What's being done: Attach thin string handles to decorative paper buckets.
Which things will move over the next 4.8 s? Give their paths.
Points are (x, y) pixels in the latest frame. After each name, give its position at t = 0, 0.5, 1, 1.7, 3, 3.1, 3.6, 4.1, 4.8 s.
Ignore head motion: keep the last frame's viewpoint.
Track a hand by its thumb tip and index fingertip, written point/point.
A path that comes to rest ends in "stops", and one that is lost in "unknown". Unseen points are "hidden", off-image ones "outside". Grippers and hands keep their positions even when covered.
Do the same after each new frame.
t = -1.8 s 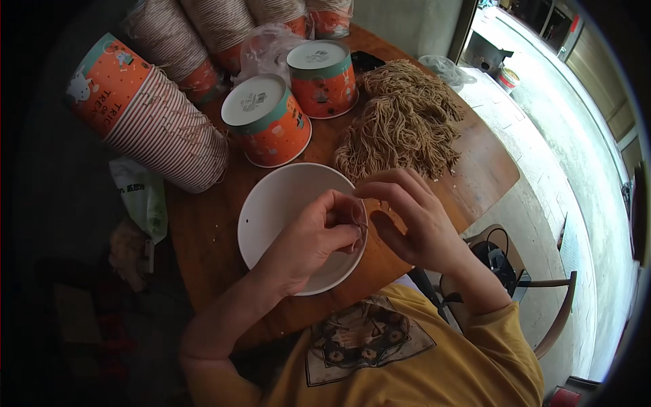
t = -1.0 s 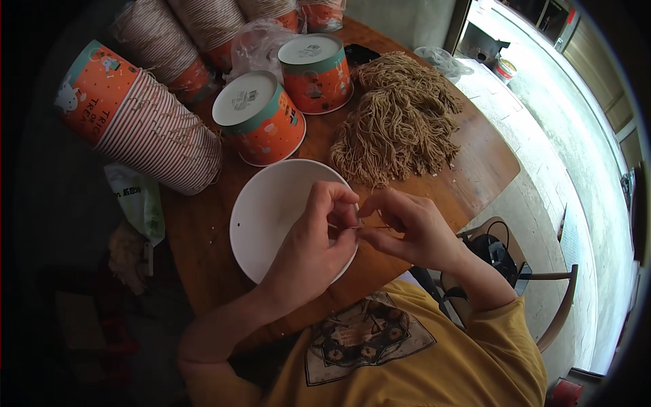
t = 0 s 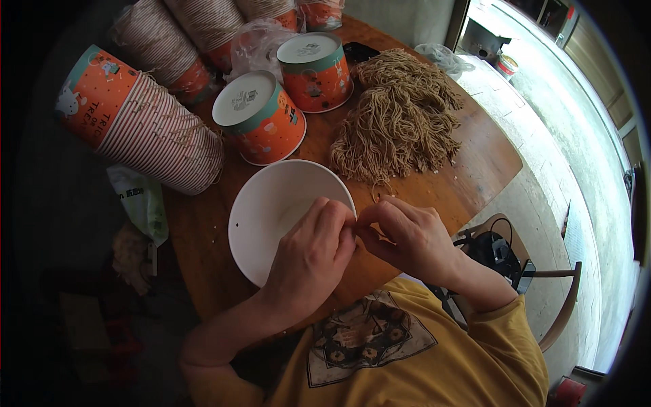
left hand: (347, 229)/(346, 223) (349, 229)/(346, 214) (345, 224)/(353, 194) (347, 216)/(341, 192) (352, 229)/(349, 206) (345, 227)/(341, 209) (336, 225)/(336, 216) (340, 225)/(341, 216) (348, 263)/(332, 252)
right hand: (366, 233)/(368, 223) (361, 231)/(367, 225) (362, 222)/(365, 216) (364, 235)/(362, 219) (365, 218)/(369, 220) (366, 219)/(369, 221) (375, 222)/(378, 218) (368, 224)/(373, 218) (396, 226)/(389, 215)

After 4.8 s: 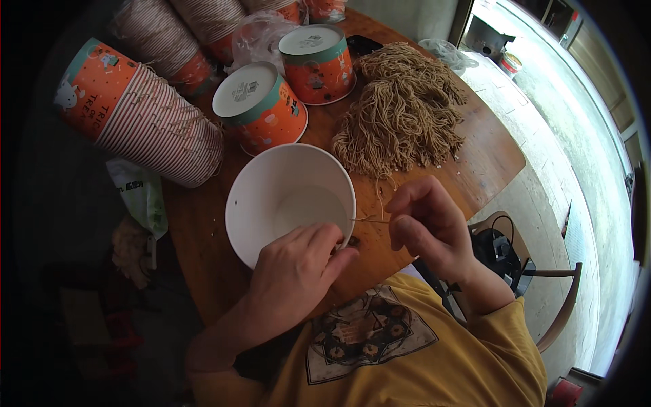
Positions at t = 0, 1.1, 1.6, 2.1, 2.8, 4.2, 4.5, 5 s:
orange Halloween paper bucket: (291, 208) (281, 190) (250, 212) (245, 215) (256, 209) (253, 203) (256, 212) (257, 211)
thin tan string: (372, 221) (334, 240) (280, 187) (233, 206) (310, 191) (256, 192) (252, 210) (297, 208)
left hand: (349, 257)/(333, 246) (258, 251)/(265, 245) (192, 209)/(203, 205) (347, 243)/(329, 188) (300, 187)/(301, 185) (280, 234)/(280, 198) (296, 222)/(300, 207) (289, 211)/(286, 207)
right hand: (399, 220)/(392, 208) (413, 213)/(383, 225) (456, 144)/(424, 168) (320, 234)/(317, 221) (321, 197)/(319, 199) (302, 222)/(311, 217) (314, 227)/(321, 219) (342, 209)/(345, 201)

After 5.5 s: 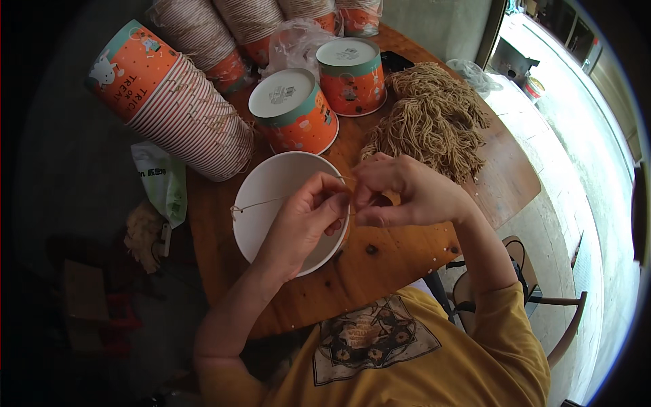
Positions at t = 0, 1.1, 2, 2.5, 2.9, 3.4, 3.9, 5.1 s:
orange Halloween paper bucket: (292, 213) (313, 215) (316, 209) (318, 210) (321, 209) (320, 212) stops
thin tan string: (285, 198) (296, 203) (284, 211) (287, 209) (291, 208) (288, 211) (293, 217) (295, 208)
left hand: (344, 190)/(345, 194) (369, 214)/(372, 215) (370, 202)/(372, 201) (369, 206)/(370, 199) (373, 213)/(366, 194) (373, 221)/(369, 197) (374, 238)/(370, 216) (368, 224)/(365, 204)
right hand: (362, 221)/(369, 208) (349, 193)/(354, 185) (377, 227)/(386, 221) (385, 231)/(381, 213) (395, 208)/(385, 200) (390, 208)/(391, 207) (394, 238)/(393, 225) (380, 236)/(389, 223)

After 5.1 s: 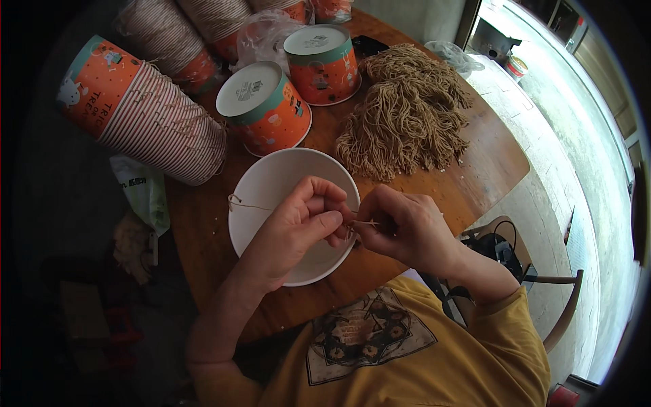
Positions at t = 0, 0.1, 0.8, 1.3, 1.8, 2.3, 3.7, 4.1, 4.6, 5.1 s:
thin tan string: (267, 209) (267, 208) (271, 211) (271, 210) (274, 208) (275, 209) (278, 204) (272, 203) (283, 204) (283, 204)
left hand: (343, 219)/(340, 198) (344, 222)/(343, 200) (348, 228)/(349, 209) (345, 228)/(343, 215) (351, 226)/(349, 215) (348, 227)/(348, 219) (354, 217)/(352, 185) (359, 220)/(356, 189) (356, 229)/(355, 197) (351, 233)/(351, 215)
right hand: (359, 230)/(367, 217) (361, 232)/(368, 215) (361, 232)/(368, 215) (363, 232)/(369, 218) (368, 229)/(370, 220) (368, 230)/(370, 222) (367, 233)/(373, 217) (367, 228)/(373, 215) (374, 199)/(375, 199) (382, 182)/(375, 184)

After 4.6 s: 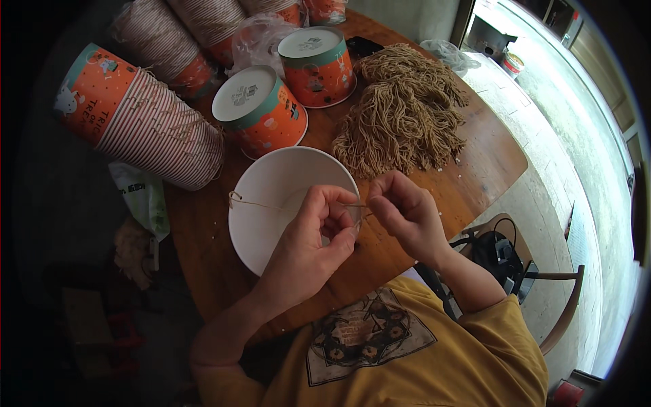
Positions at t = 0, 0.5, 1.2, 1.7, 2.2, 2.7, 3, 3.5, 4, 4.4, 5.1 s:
orange Halloween paper bucket: (294, 214) (296, 214) (294, 217) (291, 289) hidden (59, 94) (81, 105) (94, 91) stops
thin tan string: (280, 208) (280, 208) (353, 227) (280, 178) hidden hidden hidden hidden hidden hidden hidden
orange Halloween paper bucket: (260, 112) (260, 112) (260, 112) (260, 112) (260, 112) (260, 112) (260, 112) (260, 112) (270, 156) (254, 180) (250, 179)
left hand: (353, 231)/(352, 199) (349, 236)/(348, 218) (356, 256)/(356, 242) (255, 223)/(248, 208) unknown
right hand: (371, 201)/(372, 201) (378, 183)/(372, 186) (377, 244)/(377, 246) (333, 129)/(315, 100) unknown

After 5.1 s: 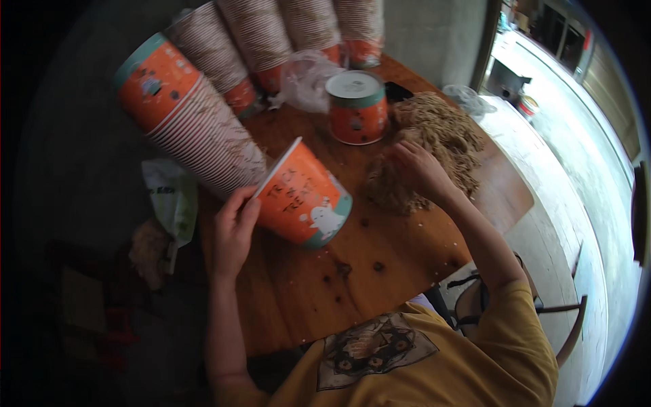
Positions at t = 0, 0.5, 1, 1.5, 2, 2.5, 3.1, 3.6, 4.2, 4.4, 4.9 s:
orange Halloween paper bucket: (303, 195) (319, 207) (321, 205) (301, 211) (296, 227) (293, 227) (287, 230) (285, 232) (286, 231) (285, 232) (290, 250)
thin tan string: hidden hidden hidden (400, 244) (338, 222) (319, 209) (316, 223) (311, 224) (316, 227) (319, 228) (345, 235)
left hand: (254, 200)/(261, 194) (357, 243)/(359, 216) (276, 217)/(282, 195) (350, 167)/(336, 178) (282, 240)/(278, 208) (274, 248)/(274, 219) (274, 255)/(280, 219) (279, 259)/(282, 219) (282, 259)/(285, 218) (285, 259)/(287, 219) (324, 243)/(327, 238)
right hand: (396, 160)/(393, 155) (419, 178)/(425, 173) (397, 244)/(393, 236) (370, 339)/(358, 333) (346, 221)/(335, 193) (336, 217)/(334, 198) (315, 225)/(321, 218) (311, 226)/(315, 219) (314, 231)/(319, 224) (314, 230)/(319, 222) (336, 240)/(341, 231)

